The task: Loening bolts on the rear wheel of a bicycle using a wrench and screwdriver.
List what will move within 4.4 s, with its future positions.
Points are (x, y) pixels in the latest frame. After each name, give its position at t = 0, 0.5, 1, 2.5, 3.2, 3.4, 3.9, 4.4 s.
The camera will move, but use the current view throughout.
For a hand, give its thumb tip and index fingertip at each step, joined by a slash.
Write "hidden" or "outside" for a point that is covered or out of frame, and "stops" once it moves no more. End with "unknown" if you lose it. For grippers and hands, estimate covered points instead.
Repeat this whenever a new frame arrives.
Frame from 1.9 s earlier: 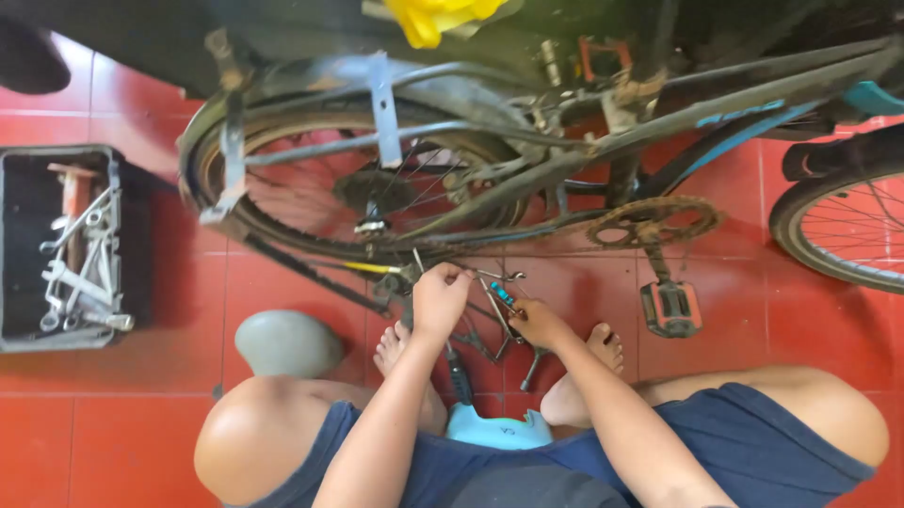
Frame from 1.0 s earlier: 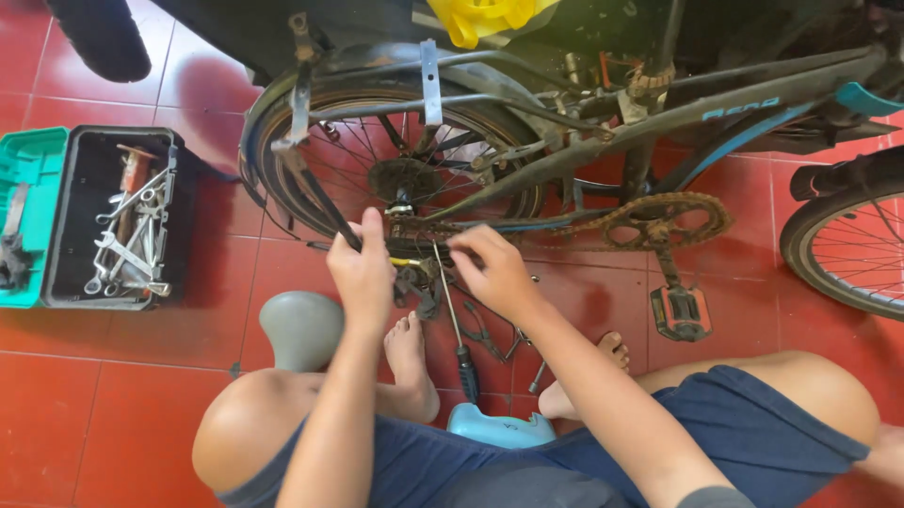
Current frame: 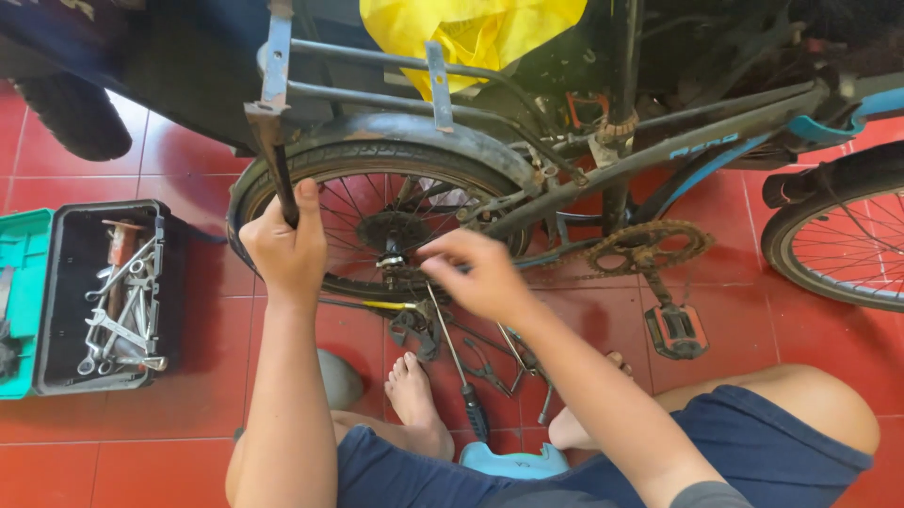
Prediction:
metal rear bicycle rack: (353, 93) (360, 100) (348, 149) (350, 183) stops
shiny silver ring wrench: (510, 346) (510, 346) (510, 346) (510, 346) (487, 337) (492, 333) (458, 339) (431, 314)
left hand: (305, 184)/(304, 237) (304, 162)/(288, 192) (351, 211)/(318, 200) (426, 359)/(413, 358) (425, 373)/(410, 363) (438, 369)/(435, 370) (434, 334)/(433, 334) (403, 311)/(401, 294)
right hand: (424, 264)/(420, 254) (480, 129)/(487, 124) (498, 215)/(499, 199) (512, 350)/(509, 334) (511, 353)/(505, 348) (509, 361)/(509, 351) (494, 343)/(492, 346) (464, 321)/(457, 305)

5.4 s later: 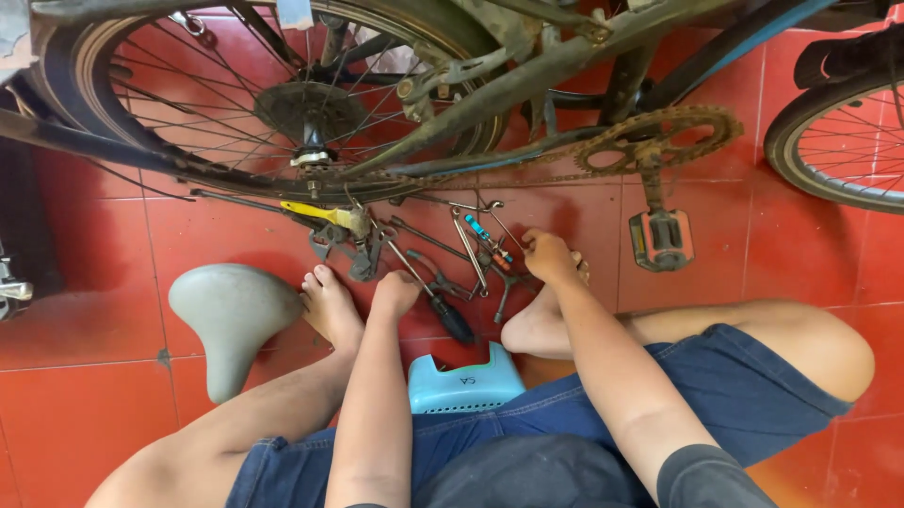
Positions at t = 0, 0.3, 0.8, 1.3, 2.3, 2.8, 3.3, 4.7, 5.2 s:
Y-shaped socket wrench: (510, 281) (510, 281) (520, 289) (515, 285) (378, 323) (337, 302) (300, 267) (320, 298) (267, 269)
left hand: (423, 282)/(418, 281) (421, 291)/(419, 283) (385, 275)/(389, 266) (409, 269)/(405, 265) (304, 230)/(346, 231) (353, 205)/(362, 205) (329, 204)/(330, 199) (300, 244)/(285, 230) (323, 282)/(330, 280)
right hand: (525, 251)/(523, 241) (508, 267)/(515, 247) (504, 260)/(517, 263) (505, 264)/(527, 263) (426, 242)/(420, 243) (359, 265)/(355, 270) (343, 249)/(344, 225) (344, 285)/(366, 310) (319, 248)/(333, 259)

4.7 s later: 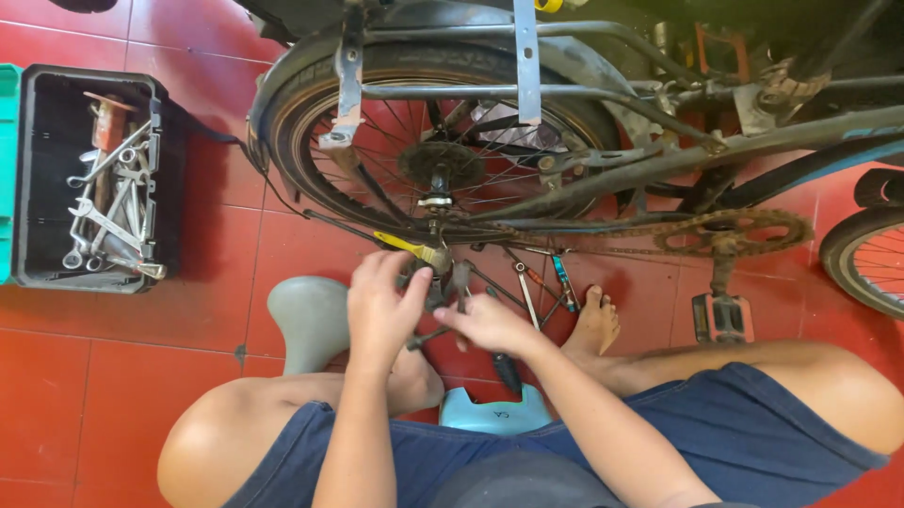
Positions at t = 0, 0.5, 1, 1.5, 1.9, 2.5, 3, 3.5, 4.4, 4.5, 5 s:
Y-shaped socket wrench: (458, 316) (439, 282) (432, 279) (430, 288) (462, 312) (485, 284) (450, 299) (439, 283) (424, 289) (428, 289) (495, 328)
left hand: (426, 270)/(411, 257) (430, 306)/(431, 306) (418, 279)/(417, 273) (424, 281)/(410, 303) (458, 310)/(455, 322) (452, 259)/(430, 228) (436, 246)/(444, 242) (428, 235)/(432, 236) (389, 263)/(381, 299) (416, 273)/(398, 314) (491, 364)/(481, 356)
right hand: (439, 312)/(452, 339) (426, 277)/(431, 289) (428, 260)/(420, 272) (443, 290)/(428, 288) (461, 327)/(455, 325) (485, 269)/(478, 275) (443, 300)/(433, 295) (448, 284)/(436, 277) (439, 292)/(425, 284) (432, 291)/(419, 281) (498, 325)/(494, 323)

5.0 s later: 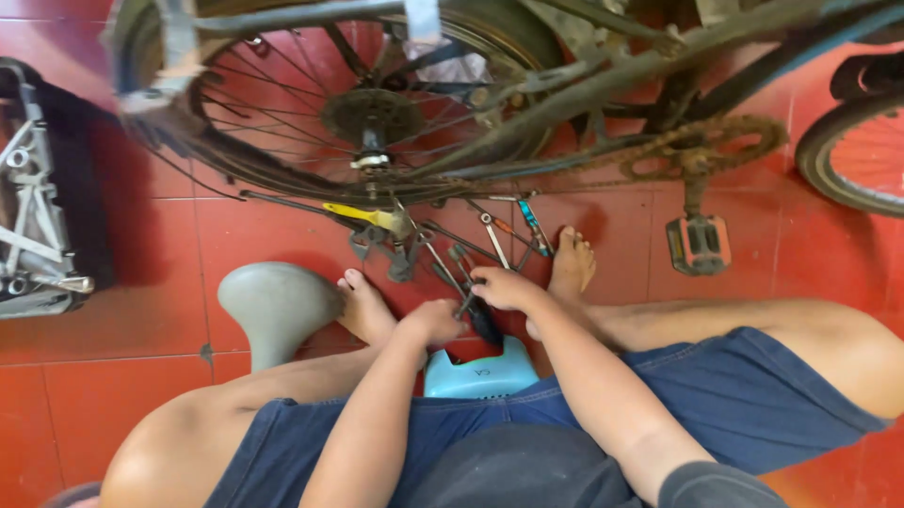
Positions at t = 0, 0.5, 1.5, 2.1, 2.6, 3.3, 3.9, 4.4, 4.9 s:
shiny silver ring wrench: (496, 243) (506, 238) (495, 268) stops
dark offset ring wrench: (500, 198) (500, 198) (457, 231) (455, 252) (423, 220) (422, 215) (427, 242) (426, 262) (441, 248)
left hand: (469, 326)/(460, 319) (416, 278)/(399, 276) (405, 224)/(407, 228) (399, 230)/(399, 226) (372, 202)/(368, 194) (377, 204)/(368, 192) (381, 235)/(382, 236) (428, 265)/(434, 263) (409, 221)/(420, 226)
right hand: (472, 284)/(469, 282) (500, 263)/(499, 251) (471, 241)/(468, 228) (478, 274)/(478, 257) (444, 228)/(437, 221) (448, 218)/(447, 217) (465, 238)/(430, 234) (420, 271)/(412, 263) (438, 257)/(436, 248)

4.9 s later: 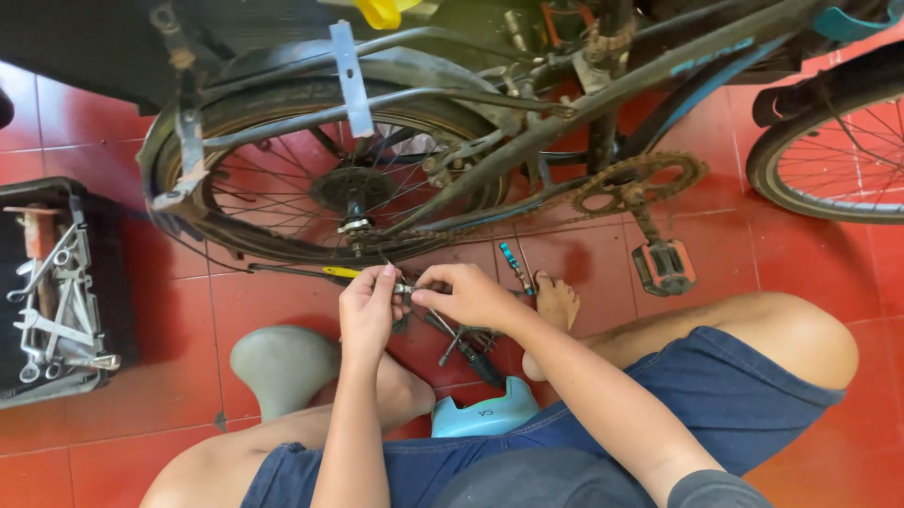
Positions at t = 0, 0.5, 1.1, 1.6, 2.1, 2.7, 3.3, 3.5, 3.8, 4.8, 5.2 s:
dark offset ring wrench: (421, 292) (471, 306) (411, 290) (418, 270) (426, 264) (427, 256) (427, 265) (426, 281) (508, 285) (479, 271) (479, 271)
left hand: (390, 271)/(400, 274) (503, 365)/(495, 339) (368, 273)/(366, 263) (353, 265)/(354, 259) (359, 257)/(358, 257) (358, 255)/(363, 258) (359, 253)/(360, 253) (358, 251)/(359, 256) (378, 295)/(367, 296) (417, 322)/(397, 311) (412, 318)/(377, 310)
right hand: (415, 298)/(414, 291) (448, 295)/(446, 296) (409, 288)/(399, 288) (395, 279)/(396, 273) (396, 270)/(391, 269) (397, 264)/(392, 259) (398, 268)/(395, 263) (400, 288)/(395, 282) (478, 291)/(471, 285) (488, 296)/(481, 282) (495, 315)/(492, 306)

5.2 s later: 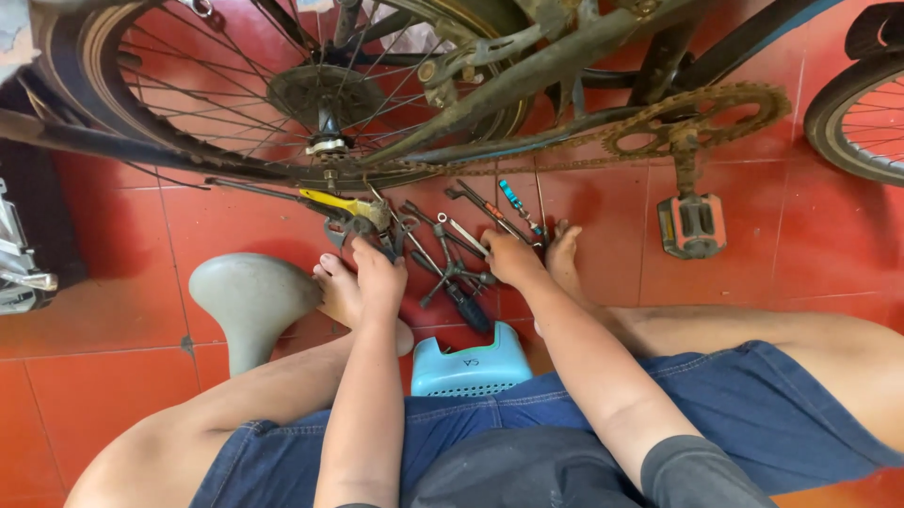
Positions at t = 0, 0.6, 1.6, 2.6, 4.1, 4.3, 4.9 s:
Y-shaped socket wrench: (452, 268) (452, 268) (433, 247) (440, 262) (438, 257) (432, 255) (444, 260)
left hand: (396, 255)/(358, 242) (403, 266)/(361, 257) (412, 261)/(411, 256) (440, 278)/(436, 280) (420, 273)/(423, 274) (419, 267)/(419, 267) (417, 280)/(420, 280)
right hand: (488, 257)/(486, 247) (496, 264)/(485, 263) (471, 269)/(479, 259) (426, 262)/(449, 261) (427, 275)/(440, 251) (424, 272)/(430, 239) (440, 276)/(436, 260)

